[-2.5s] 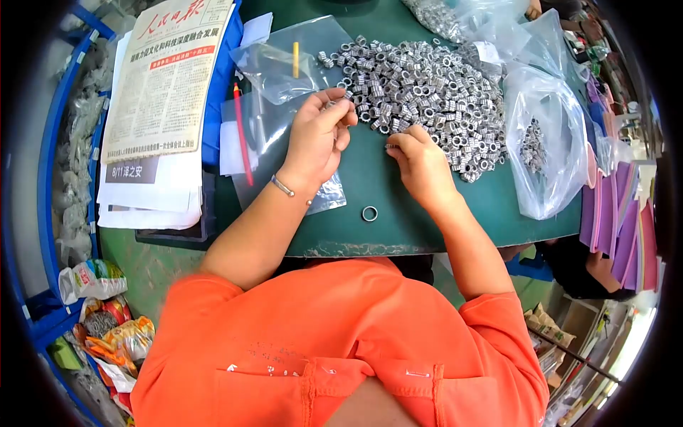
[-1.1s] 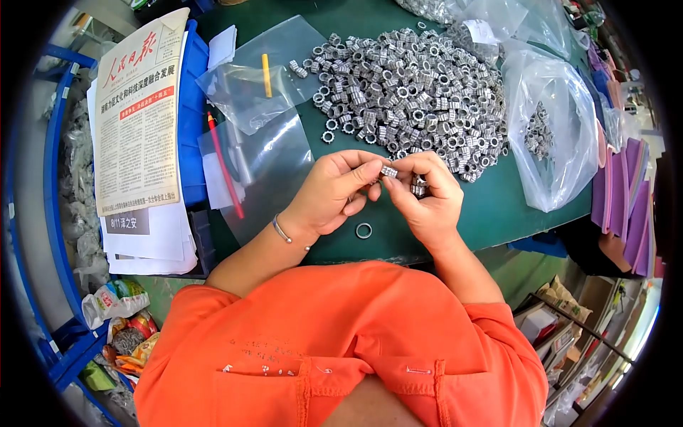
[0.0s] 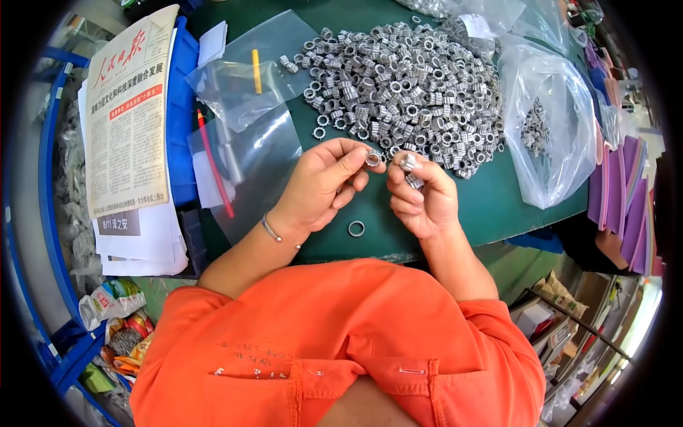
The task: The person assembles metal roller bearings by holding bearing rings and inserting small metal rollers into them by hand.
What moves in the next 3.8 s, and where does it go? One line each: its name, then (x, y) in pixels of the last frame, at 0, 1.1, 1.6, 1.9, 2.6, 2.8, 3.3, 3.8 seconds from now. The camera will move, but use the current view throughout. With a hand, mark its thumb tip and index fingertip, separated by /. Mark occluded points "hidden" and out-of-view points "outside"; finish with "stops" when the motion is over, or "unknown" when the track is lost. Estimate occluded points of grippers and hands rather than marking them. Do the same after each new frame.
small bunch of metal bearings: (414, 180) (416, 178) (416, 185) (405, 164) (410, 158) (376, 165) (401, 163) (399, 169)
metal roller bearing: (372, 158) (356, 151) (368, 153) (373, 155) (345, 151) (348, 160) (376, 158) (368, 158)
left hand: (358, 149)/(367, 151) (352, 144)/(361, 143) (355, 152)/(364, 142) (356, 155)/(366, 146) (309, 118)/(364, 118) (311, 118)/(362, 118) (307, 117)/(361, 111) (353, 145)/(365, 151)
right hand: (417, 164)/(403, 160) (415, 159)/(400, 151) (429, 164)/(415, 143) (373, 164)/(375, 152) (385, 161)/(382, 148) (353, 164)/(350, 146) (380, 164)/(379, 153) (372, 164)/(379, 154)

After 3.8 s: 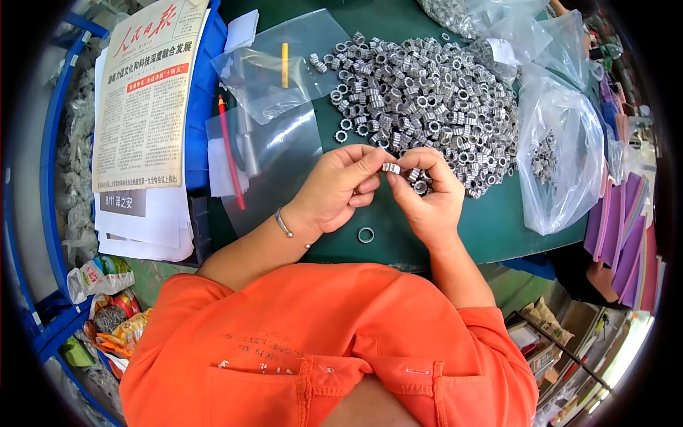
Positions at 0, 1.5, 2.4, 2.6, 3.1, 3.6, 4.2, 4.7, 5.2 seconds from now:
handful of metal bearings: hidden hidden hidden hidden hidden hidden (410, 173) (394, 179) (392, 176)
small bunch of metal bearings: (419, 183) (424, 215) (552, 162) hidden hidden hidden hidden hidden hidden
left hand: (378, 153)/(388, 161) (320, 118)/(349, 111) (409, 115)/(369, 83) (420, 163)/(394, 98) (411, 188)/(424, 155) (402, 183)/(412, 163) (406, 190)/(407, 166) (397, 190)/(401, 169) (395, 179)/(401, 164)
right hand: (394, 174)/(402, 166) (419, 193)/(405, 187) (548, 151)/(555, 143) (448, 163)/(453, 152) (448, 186)/(452, 177) (439, 206)/(444, 198) (436, 190)/(444, 183) (447, 215)/(470, 197) (452, 224)/(464, 207)

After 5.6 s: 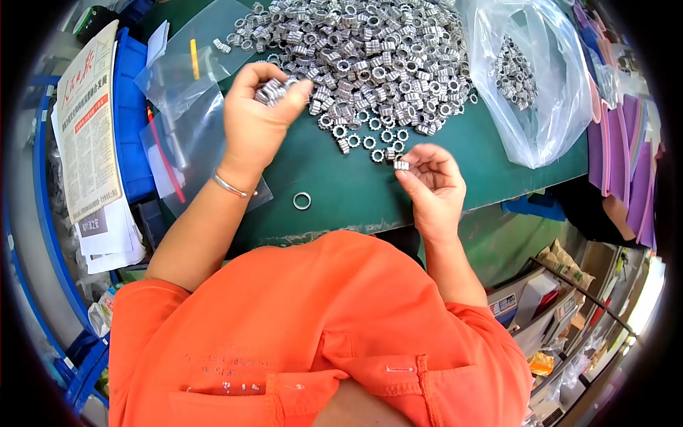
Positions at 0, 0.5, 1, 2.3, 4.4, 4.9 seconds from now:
handful of metal bearings: (274, 92) (268, 101) (270, 109) stops
metal roller bearing: (401, 165) (421, 163) (440, 160) hidden (419, 190) hidden
left hand: (307, 86)/(283, 80) (252, 73)/(269, 64) (253, 79)/(272, 70) stops
right hand: (404, 170)/(414, 151) (408, 139)/(410, 129) (407, 159)/(424, 141) (418, 159)/(412, 144) (423, 155)/(417, 148) (440, 154)/(437, 153)

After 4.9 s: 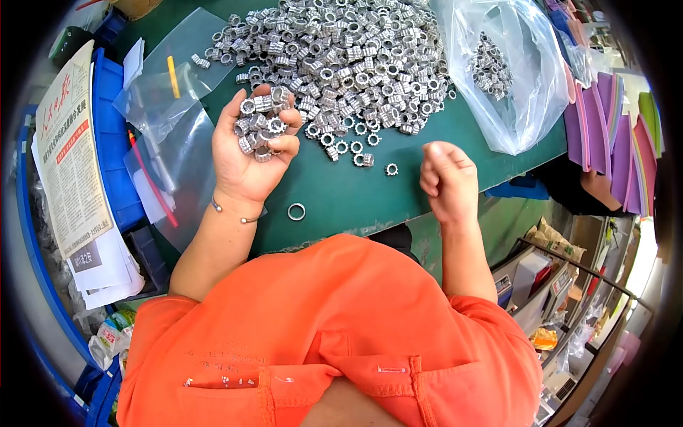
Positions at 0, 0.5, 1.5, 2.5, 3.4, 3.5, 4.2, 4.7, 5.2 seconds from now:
metal roller bearing: (368, 160) (368, 160) (367, 160) (389, 163) (395, 159) (395, 160) hidden hidden hidden
metal roller bearing: (374, 139) (374, 139) (374, 139) (374, 139) (374, 139) (374, 139) (377, 149) (376, 163) (378, 162)
right hand: (427, 152)/(423, 151) (410, 158)/(401, 157) (368, 169)/(375, 156) (400, 148)/(384, 147) (403, 150)/(390, 154) (405, 149)/(393, 155) (375, 155)/(384, 150) (373, 172)/(383, 165) (384, 173)/(384, 152)

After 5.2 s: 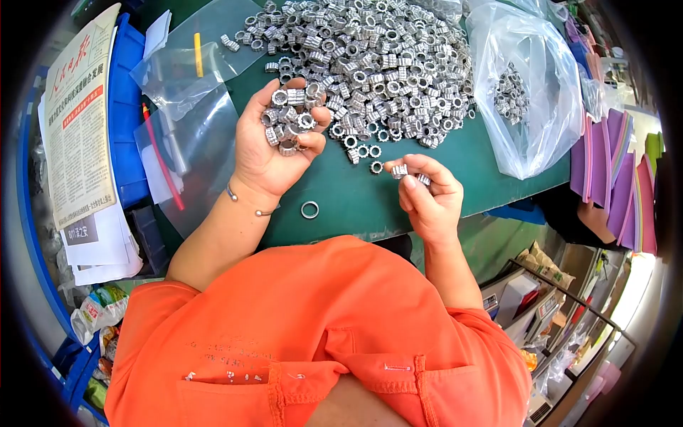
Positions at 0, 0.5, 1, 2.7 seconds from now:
metal roller bearing: (424, 180) (419, 182) (430, 182) (407, 183)
metal roller bearing: (376, 168) (376, 168) (376, 168) (389, 179)
right hand: (404, 182)/(407, 162) (394, 181)/(415, 152) (431, 162)/(426, 161) (375, 183)/(382, 170)

